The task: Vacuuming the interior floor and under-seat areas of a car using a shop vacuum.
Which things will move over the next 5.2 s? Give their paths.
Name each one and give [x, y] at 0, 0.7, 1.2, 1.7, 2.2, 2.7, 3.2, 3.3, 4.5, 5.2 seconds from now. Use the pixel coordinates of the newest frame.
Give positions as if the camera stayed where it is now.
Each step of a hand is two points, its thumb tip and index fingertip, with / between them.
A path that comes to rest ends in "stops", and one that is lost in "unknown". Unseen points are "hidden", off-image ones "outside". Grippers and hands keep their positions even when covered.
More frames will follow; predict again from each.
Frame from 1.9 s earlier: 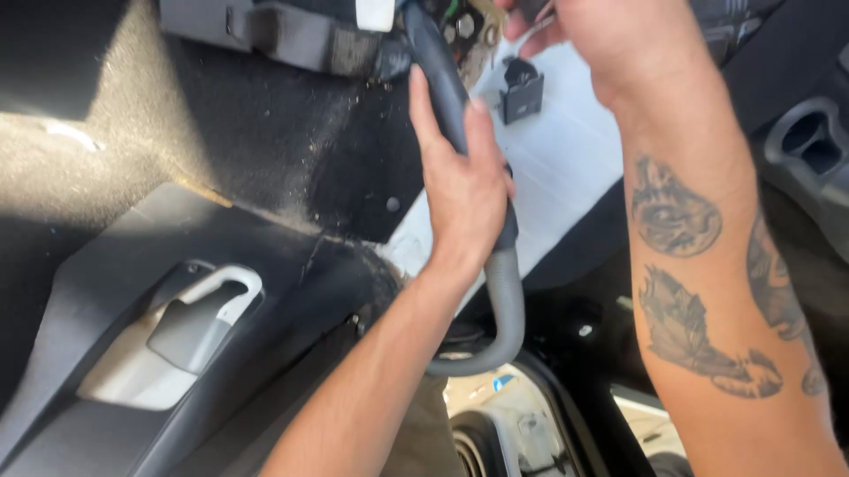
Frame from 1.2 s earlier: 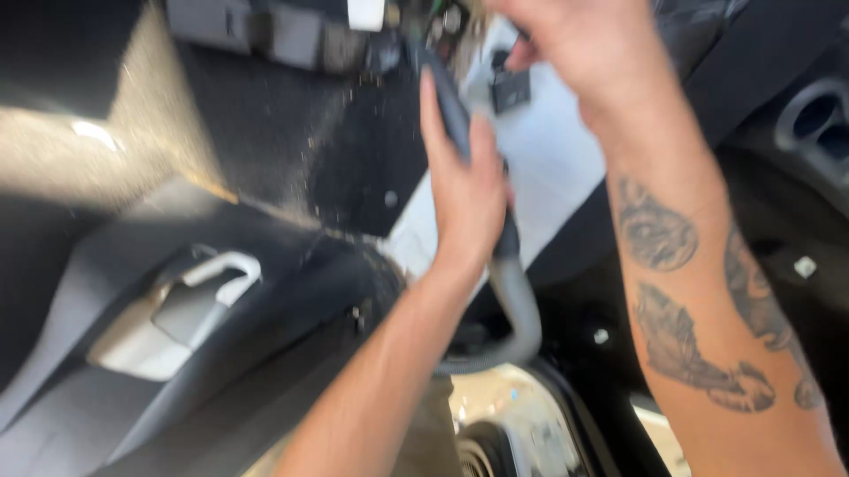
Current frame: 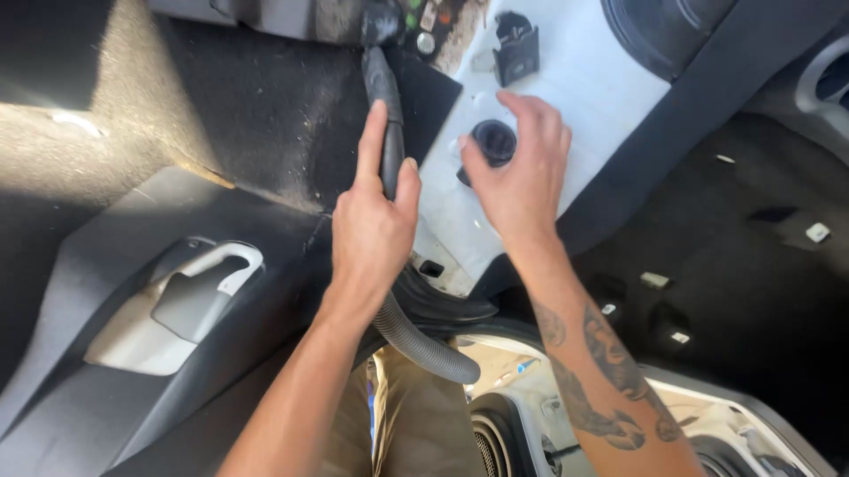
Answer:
vacuum wand with grey ribbed hose: [391, 143] [400, 161] [440, 111] [464, 107] [431, 116] [423, 92] [485, 111] [460, 76] outside [346, 17]
round black brush attachment: [491, 143] [536, 149] [510, 114] stops
small black metal bracket: [516, 50] [516, 50] [515, 48] outside [573, 41] [545, 18] [608, 39] [622, 1] outside outside
left hand: [414, 172]/[373, 105] [429, 188]/[386, 124] [458, 144]/[437, 63] [486, 123]/[455, 47] [453, 123]/[418, 61] [439, 106]/[402, 39] [505, 116]/[465, 46] [485, 98]/[432, 25] [422, 77]/outside [383, 75]/outside
right hand: [466, 141]/[501, 95] [511, 173]/[524, 135] [486, 64]/[536, 21] [583, 3]/outside [566, 39]/[572, 8] [505, 18]/outside [627, 5]/outside outside outside unknown

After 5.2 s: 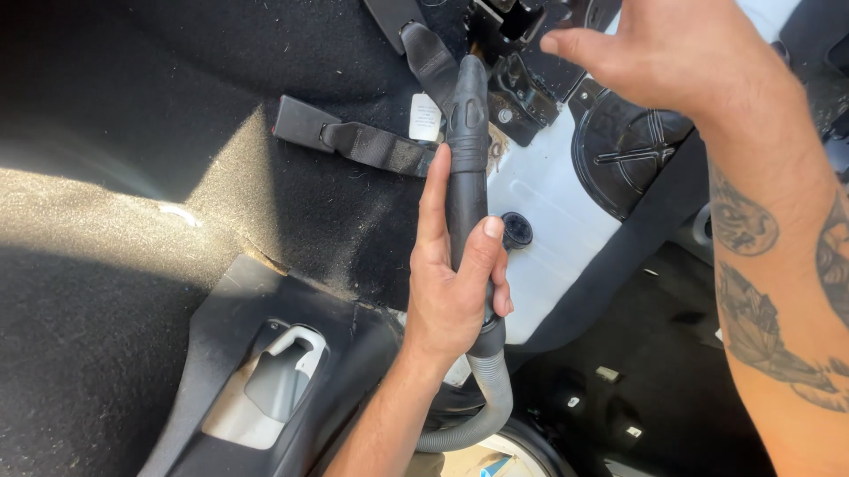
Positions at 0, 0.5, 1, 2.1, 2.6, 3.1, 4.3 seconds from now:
vacuum wand with grey ribbed hose: [467, 186] [468, 180] [481, 173] [476, 180] [465, 182] [471, 184] [587, 138]
small black metal bracket: [578, 38] [595, 26] [568, 52] hidden hidden hidden hidden
left hand: [497, 224]/[439, 153] [497, 216]/[440, 144] [507, 217]/[450, 143] [503, 220]/[443, 149] [491, 220]/[431, 151] [499, 221]/[440, 152] [573, 180]/[594, 115]

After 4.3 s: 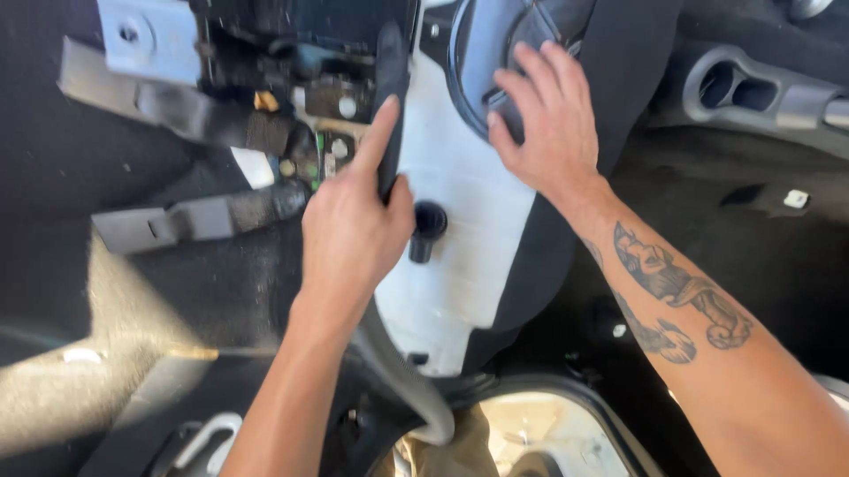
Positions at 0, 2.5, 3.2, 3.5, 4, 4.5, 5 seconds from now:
vacuum wand with grey ribbed hose: [390, 133] [401, 171] [365, 218] [343, 268] [301, 334] [372, 287] [399, 274]
black carpet flap: [285, 285] [285, 285] [285, 285] [285, 285] [333, 254] [306, 251] [304, 244]
left hand: [400, 186]/[382, 103] [450, 199]/[390, 156] [406, 258]/[351, 207] [366, 308]/[340, 245] [344, 395]/[308, 341] [418, 323]/[375, 284] [428, 317]/[386, 267]

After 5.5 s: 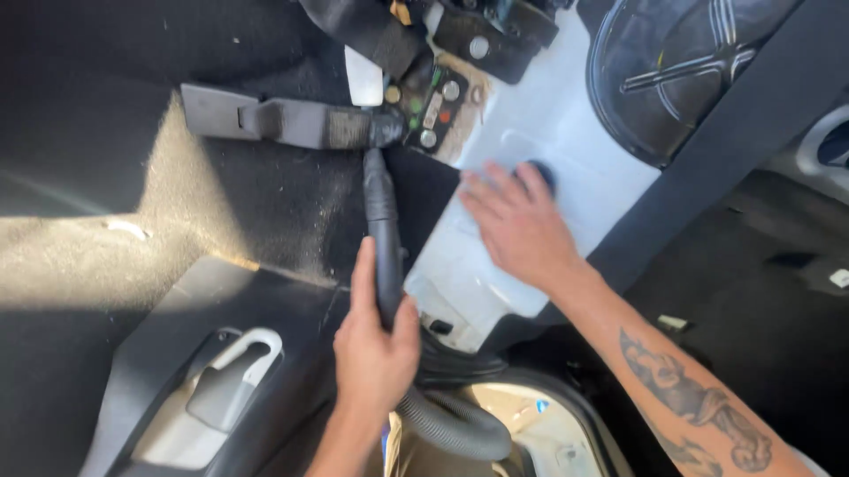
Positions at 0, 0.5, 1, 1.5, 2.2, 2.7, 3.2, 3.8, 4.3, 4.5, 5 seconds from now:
vacuum wand with grey ribbed hose: [386, 245] [443, 355] [454, 438] [432, 428] [414, 426] [425, 319] [370, 302] [345, 298] [302, 281] [305, 288] [346, 277]
round black brush attachment: [537, 179] [499, 214] [517, 392] outside [352, 381] [322, 297] [255, 323] [230, 311] [182, 298] [180, 312] [218, 288]
left hand: [412, 298]/[366, 238] [447, 423]/[431, 348] outside/[431, 427] outside/[421, 436] outside/[406, 408] [468, 414]/[434, 369] [417, 395]/[418, 377] [391, 380]/[393, 388] [381, 404]/[380, 419] [383, 404]/[382, 419] [375, 398]/[373, 415]
right hand: [485, 222]/[459, 187] [520, 210]/[504, 174] [499, 319]/[493, 319] [497, 310]/[468, 334] [345, 229]/[403, 265] [423, 353]/[428, 292] [378, 332]/[373, 278] [354, 332]/[352, 280] [320, 317]/[313, 263] [308, 315]/[303, 262] [341, 304]/[338, 252]

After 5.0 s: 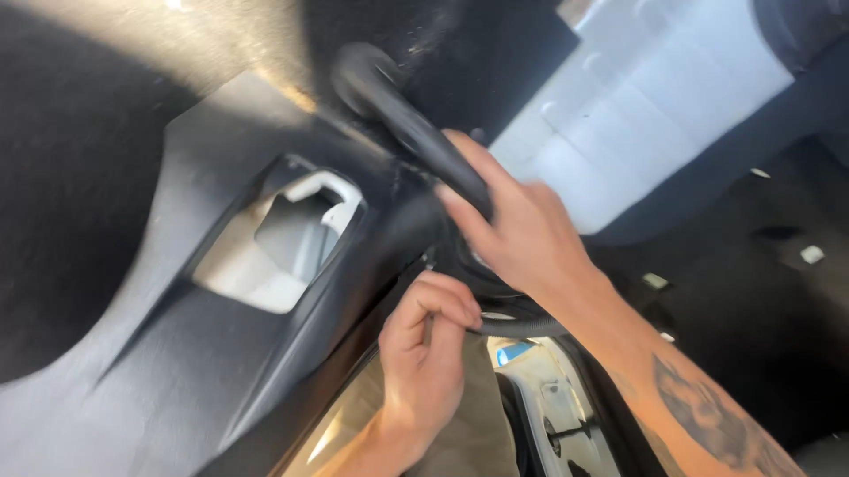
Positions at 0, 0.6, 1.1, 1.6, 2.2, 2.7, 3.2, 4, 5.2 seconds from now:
vacuum wand with grey ribbed hose: [444, 159] [499, 172] [515, 133] [528, 92] [464, 9] [472, 3] outside outside [412, 104]
round black brush attachment: [366, 78] [421, 89] [428, 52] [444, 13] outside outside outside outside [333, 22]
left hand: [460, 312]/[465, 328] [461, 323]/[461, 342] [447, 156]/[393, 112] [456, 109]/[442, 88] [471, 108]/[441, 89] [479, 104]/[454, 87] [473, 97]/[451, 80] [474, 99]/[462, 95] [443, 128]/[438, 94]
right hand: [434, 191]/[438, 126] [483, 197]/[492, 143] [497, 155]/[505, 93] [520, 130]/[523, 77] [485, 60]/[490, 3] [486, 46]/outside [443, 16]/outside outside [406, 143]/[420, 90]

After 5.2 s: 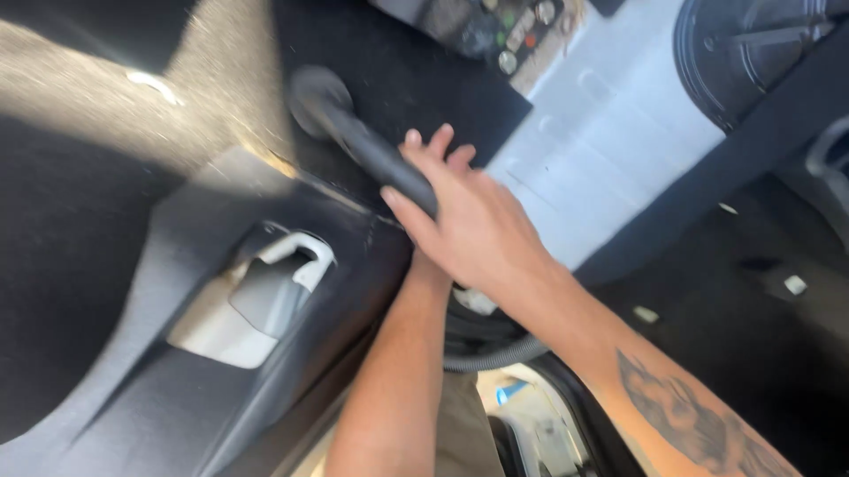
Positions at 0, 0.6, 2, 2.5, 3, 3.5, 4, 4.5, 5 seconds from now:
vacuum wand with grey ribbed hose: [391, 166] [408, 255] [487, 202] [502, 154] [516, 133] [510, 241] [469, 266] [453, 250] [396, 220]
round black brush attachment: [320, 102] [342, 192] [431, 137] [437, 83] [433, 71] [454, 182] [410, 208] [392, 192] [323, 155]
left hand: [426, 178]/[421, 147] [486, 201]/[491, 177] [467, 313]/[477, 308] [474, 276]/[485, 268] [468, 286]/[481, 279] [474, 293]/[485, 289] [449, 291]/[456, 286] [443, 289]/[451, 280] [452, 298]/[458, 291]
right hand: [386, 200]/[399, 152] [390, 268]/[395, 227] [472, 219]/[486, 197] [487, 170]/[509, 155] [498, 152]/[519, 162] [502, 251]/[518, 237] [453, 280]/[459, 252] [445, 270]/[453, 243] [414, 254]/[422, 229]

